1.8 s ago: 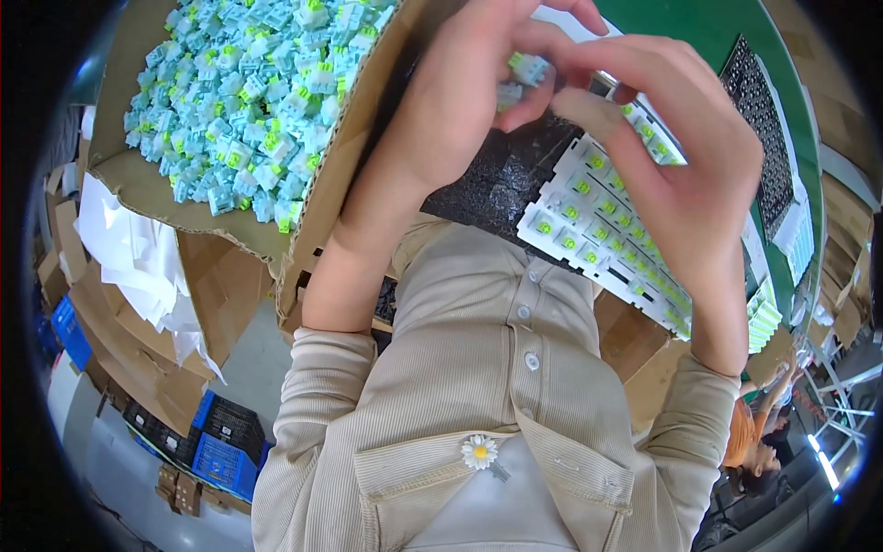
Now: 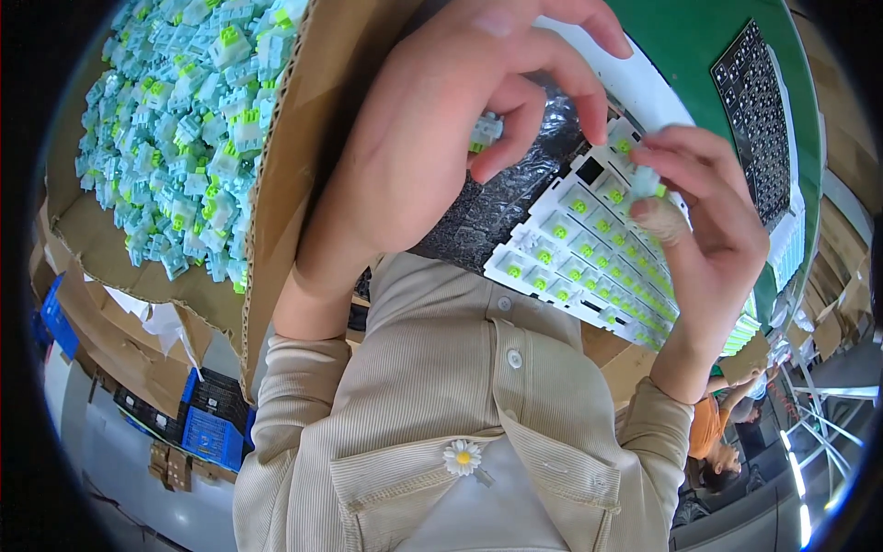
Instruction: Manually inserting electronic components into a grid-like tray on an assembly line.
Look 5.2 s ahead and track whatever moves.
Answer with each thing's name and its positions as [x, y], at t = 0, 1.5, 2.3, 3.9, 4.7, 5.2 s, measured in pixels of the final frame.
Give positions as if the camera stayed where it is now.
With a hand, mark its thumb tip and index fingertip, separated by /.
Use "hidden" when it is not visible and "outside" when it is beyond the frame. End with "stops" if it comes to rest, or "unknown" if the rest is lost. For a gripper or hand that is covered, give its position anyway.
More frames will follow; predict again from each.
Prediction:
white keyboard plate with switches: [607, 241] [610, 258] [606, 307] [608, 299] [582, 265] [588, 259]
blue-green keyboard switch: [644, 182] hidden [607, 280] hidden [532, 211] [559, 189]
left hand: outside/[600, 51] [545, 176]/[543, 162] [566, 291]/[548, 296] [536, 260]/[523, 261] [486, 219]/[485, 202] [484, 214]/[482, 205]
right hand: [635, 208]/[647, 149] [620, 181]/[610, 131] [623, 297]/[661, 282] [606, 281]/[645, 205] [571, 218]/[554, 179] [578, 225]/[572, 191]

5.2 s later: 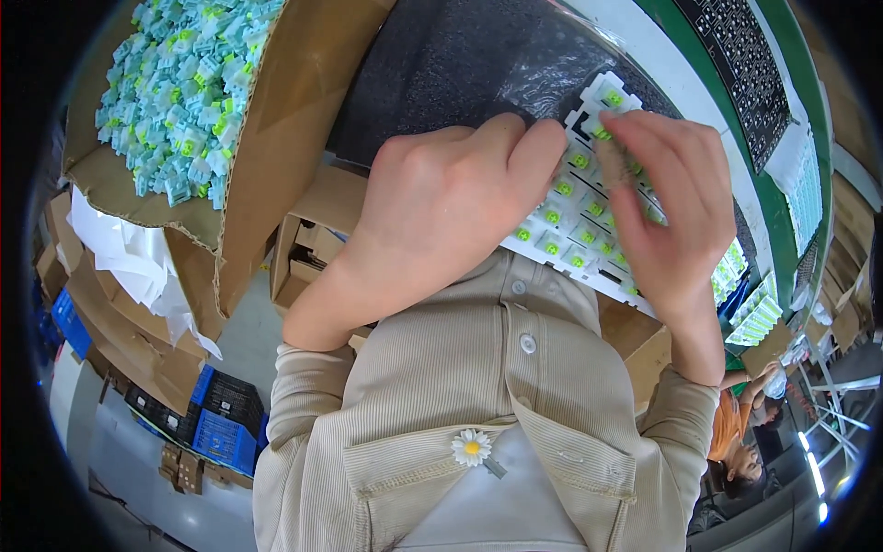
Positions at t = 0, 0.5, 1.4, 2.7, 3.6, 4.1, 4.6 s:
white keyboard plate with switches: [628, 214] [632, 215] [640, 228] [721, 238] [832, 257] [794, 243] [807, 244]
left hand: [526, 164]/[526, 150] [527, 171]/[532, 157] [550, 160]/[544, 140] [641, 132]/[616, 134] [637, 106]/[607, 118] [643, 111]/[618, 124] outside
right hand: [621, 170]/[616, 127] [630, 172]/[624, 133] [634, 143]/[626, 86] [627, 277]/[663, 231] [840, 313]/[845, 299] [803, 287]/[811, 275] [813, 246]/[815, 237]

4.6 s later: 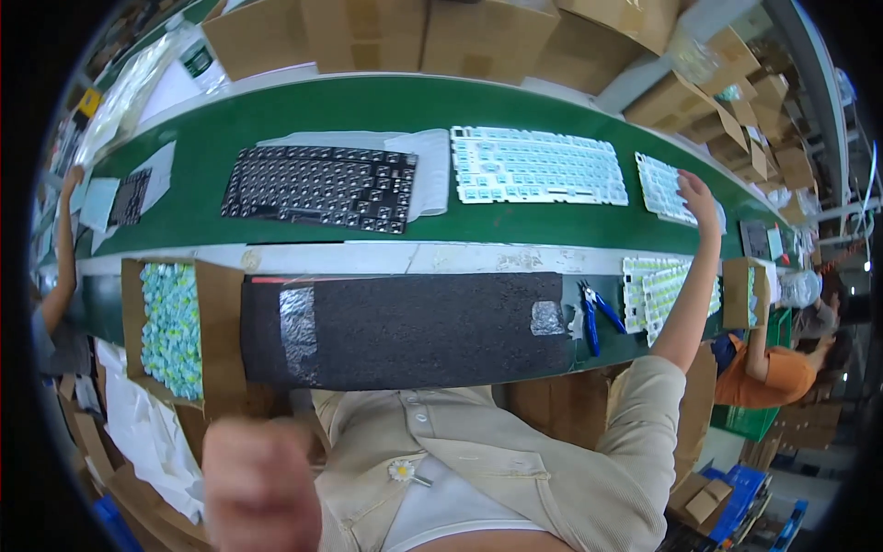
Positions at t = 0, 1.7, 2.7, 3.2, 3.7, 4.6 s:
blue-handled pliers: [595, 312] [595, 312] [595, 312] [595, 312] [595, 312] [632, 315]
right hand: [682, 185]/[682, 176] [797, 222]/[829, 222] [767, 265]/[763, 240] [787, 215]/[785, 176] [763, 343]/[769, 319] [643, 343]/[658, 319]

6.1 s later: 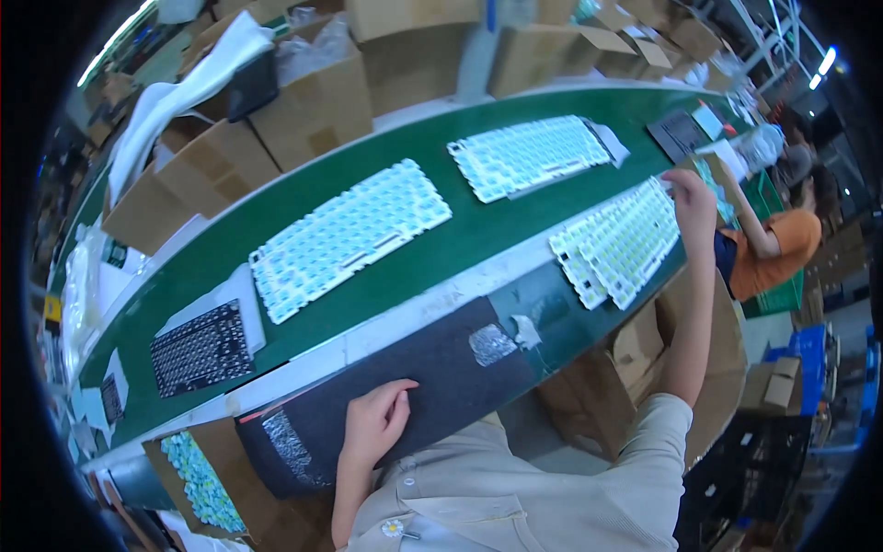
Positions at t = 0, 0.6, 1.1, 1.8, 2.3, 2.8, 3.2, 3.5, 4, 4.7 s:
white keyboard plate with switches: [631, 240] [639, 226] [497, 164] [400, 376] [438, 364] [430, 384] stops
handful of blue-green switches: hidden hidden hidden [224, 456] [266, 498] [384, 416] [350, 427] [347, 429] [358, 427] [360, 427]
blue-green keyboard switch: hidden hidden hidden hidden [242, 445] [267, 343] [267, 343] [267, 345] [268, 347] [374, 288]
left hand: [405, 395]/[412, 386] [413, 393]/[420, 382] [185, 458]/[184, 450] [235, 466]/[215, 452] [246, 482]/[253, 462] [384, 401]/[393, 390] [337, 411]/[348, 402] [332, 415]/[349, 408] [343, 409]/[359, 404] [342, 408]/[355, 400]
right hand: [675, 184]/[669, 174] [684, 234]/[677, 221] [573, 191]/[548, 165] [431, 342]/[411, 321] [529, 305]/[523, 278] [430, 378]/[400, 345] [320, 345]/[303, 338] [299, 335]/[290, 333] [294, 341]/[287, 331] [425, 289]/[396, 269]

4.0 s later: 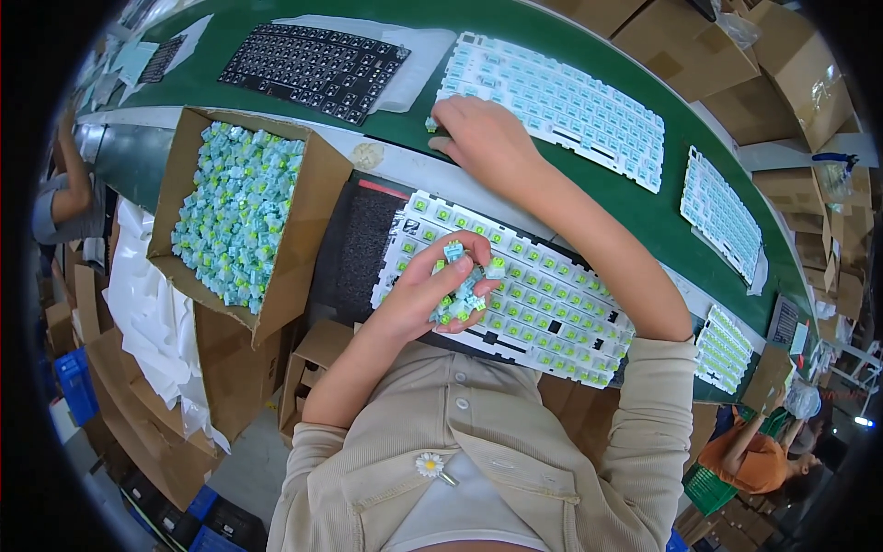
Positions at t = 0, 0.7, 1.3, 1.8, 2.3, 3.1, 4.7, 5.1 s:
handful of blue-green switches: [464, 287] [462, 288] [459, 294] [454, 293] [458, 293] [459, 295] [471, 304] [530, 341]
blue-green keyboard switch: [432, 124] [718, 246] [706, 280] [704, 297] [654, 314] [638, 313] hidden hidden
blue-green keyboard switch: hidden hidden hidden hidden hidden hidden [490, 280] [563, 316]
left hand: [470, 258]/[485, 265] [466, 256]/[480, 257] [458, 262]/[472, 265] [453, 257]/[472, 258] [455, 257]/[471, 258] [448, 260]/[466, 263] [455, 278]/[475, 273] [538, 312]/[547, 308]
right hand: [440, 140]/[443, 125] [667, 250]/[676, 218] [673, 267]/[682, 236] [692, 285]/[698, 266] [645, 312]/[651, 299] [637, 312]/[640, 304] [650, 287]/[661, 275] [560, 337]/[570, 297]

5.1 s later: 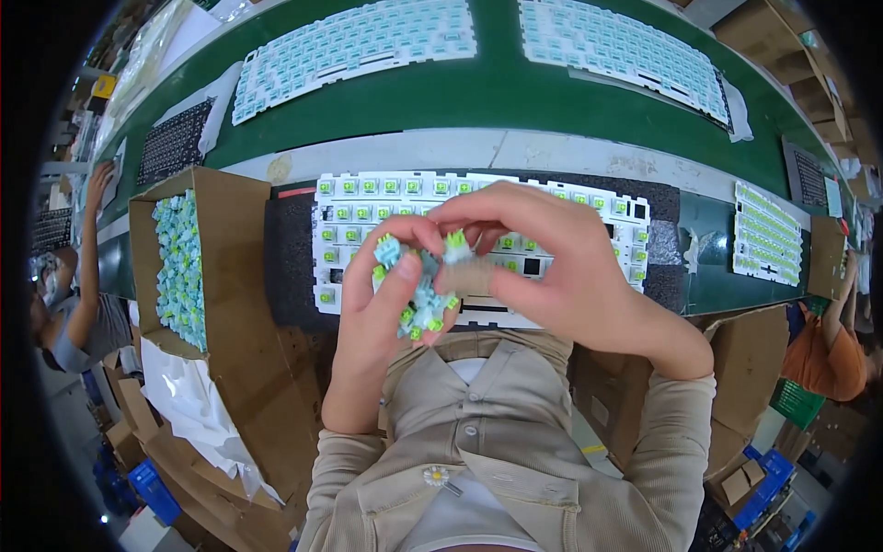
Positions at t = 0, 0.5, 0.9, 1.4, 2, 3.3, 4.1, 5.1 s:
white keyboard plate with switches: [483, 251] [483, 251] [483, 251] [483, 251] [506, 246] [511, 236] stops
handful of blue-green switches: [421, 294] [364, 252] [379, 254] [394, 255] [414, 255] [392, 240] [391, 244] [550, 227]
blue-green keyboard switch: [457, 247] [633, 250] [647, 255] [617, 233] [628, 228] hidden hidden hidden
blue-green keyboard switch: hidden hidden hidden hidden hidden [648, 259] [622, 260] hidden
left hand: [409, 253]/[436, 246] [331, 202]/[350, 204] [341, 207]/[365, 213] unknown
right hand: [470, 277]/[447, 219] [638, 272]/[631, 242] [644, 269]/[643, 246] [637, 245]/[629, 228] [641, 238]/[647, 201] [653, 275]/[647, 243] [645, 284]/[630, 259] [593, 245]/[598, 184]

